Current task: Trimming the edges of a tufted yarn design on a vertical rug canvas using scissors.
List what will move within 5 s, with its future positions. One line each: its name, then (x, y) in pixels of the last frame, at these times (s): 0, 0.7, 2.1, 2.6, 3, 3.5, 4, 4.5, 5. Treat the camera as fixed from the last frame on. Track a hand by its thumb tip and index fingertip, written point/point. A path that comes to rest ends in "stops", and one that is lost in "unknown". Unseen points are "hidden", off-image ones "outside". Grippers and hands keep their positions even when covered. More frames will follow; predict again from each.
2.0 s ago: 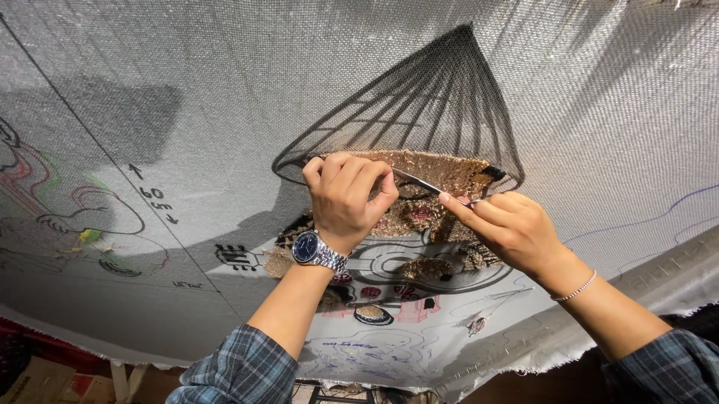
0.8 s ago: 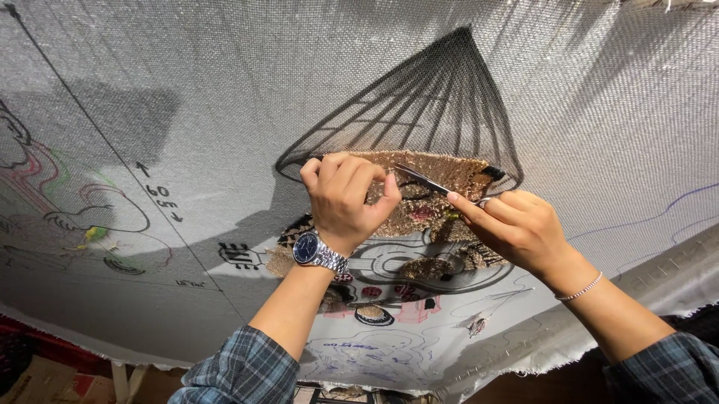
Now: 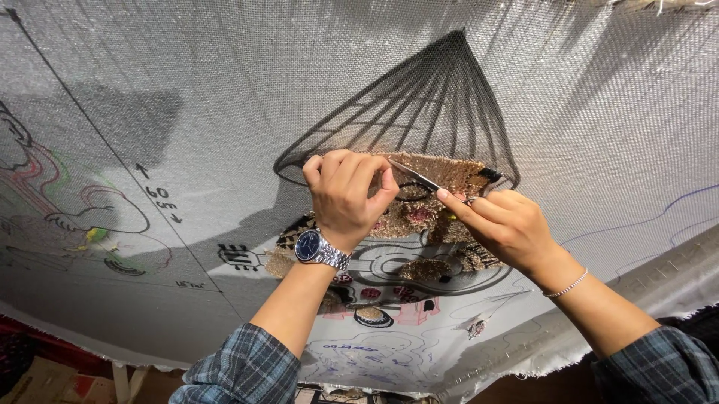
metal scissors: (433, 187) (439, 187) (433, 187) (449, 196) (458, 198) stops
left hand: (388, 168)/(383, 171) (393, 160)/(387, 160) (388, 165)/(381, 166) (392, 174)/(381, 172) (400, 178)/(392, 177) (412, 180)/(404, 174) (407, 174)/(403, 171) (410, 172)/(404, 170) (404, 175)/(396, 173)
right hand: (463, 211)/(438, 192) (462, 213)/(442, 190) (459, 214)/(437, 192) (471, 223)/(456, 201) (479, 225)/(465, 202) (478, 226)/(463, 202) (479, 225)/(459, 201) (479, 225)/(459, 201) (485, 223)/(463, 200)

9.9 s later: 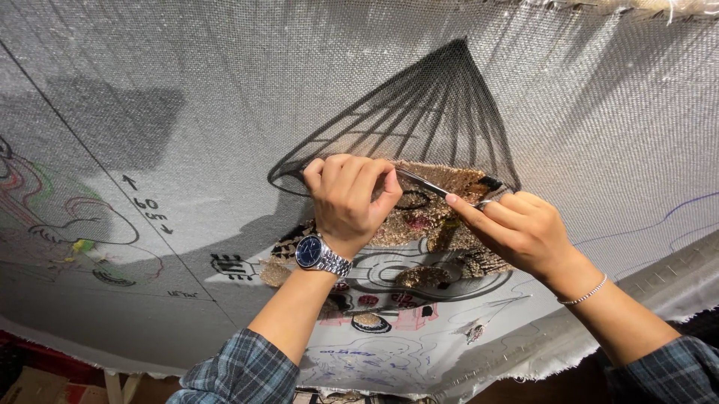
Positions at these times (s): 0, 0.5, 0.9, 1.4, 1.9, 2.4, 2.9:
metal scissors: (442, 193) (446, 198) (443, 197) (448, 202) (448, 203) (448, 202) (459, 204)
left hand: (393, 171)/(387, 168) (388, 177)/(382, 174) (386, 185)/(384, 176) (389, 179)/(384, 171) (399, 184)/(391, 181) (397, 185)/(392, 184) (405, 192)/(396, 189)
right hand: (470, 221)/(447, 198) (474, 227)/(452, 202) (472, 226)/(449, 201) (475, 227)/(452, 205) (475, 231)/(454, 207) (480, 228)/(454, 206) (485, 230)/(466, 208)

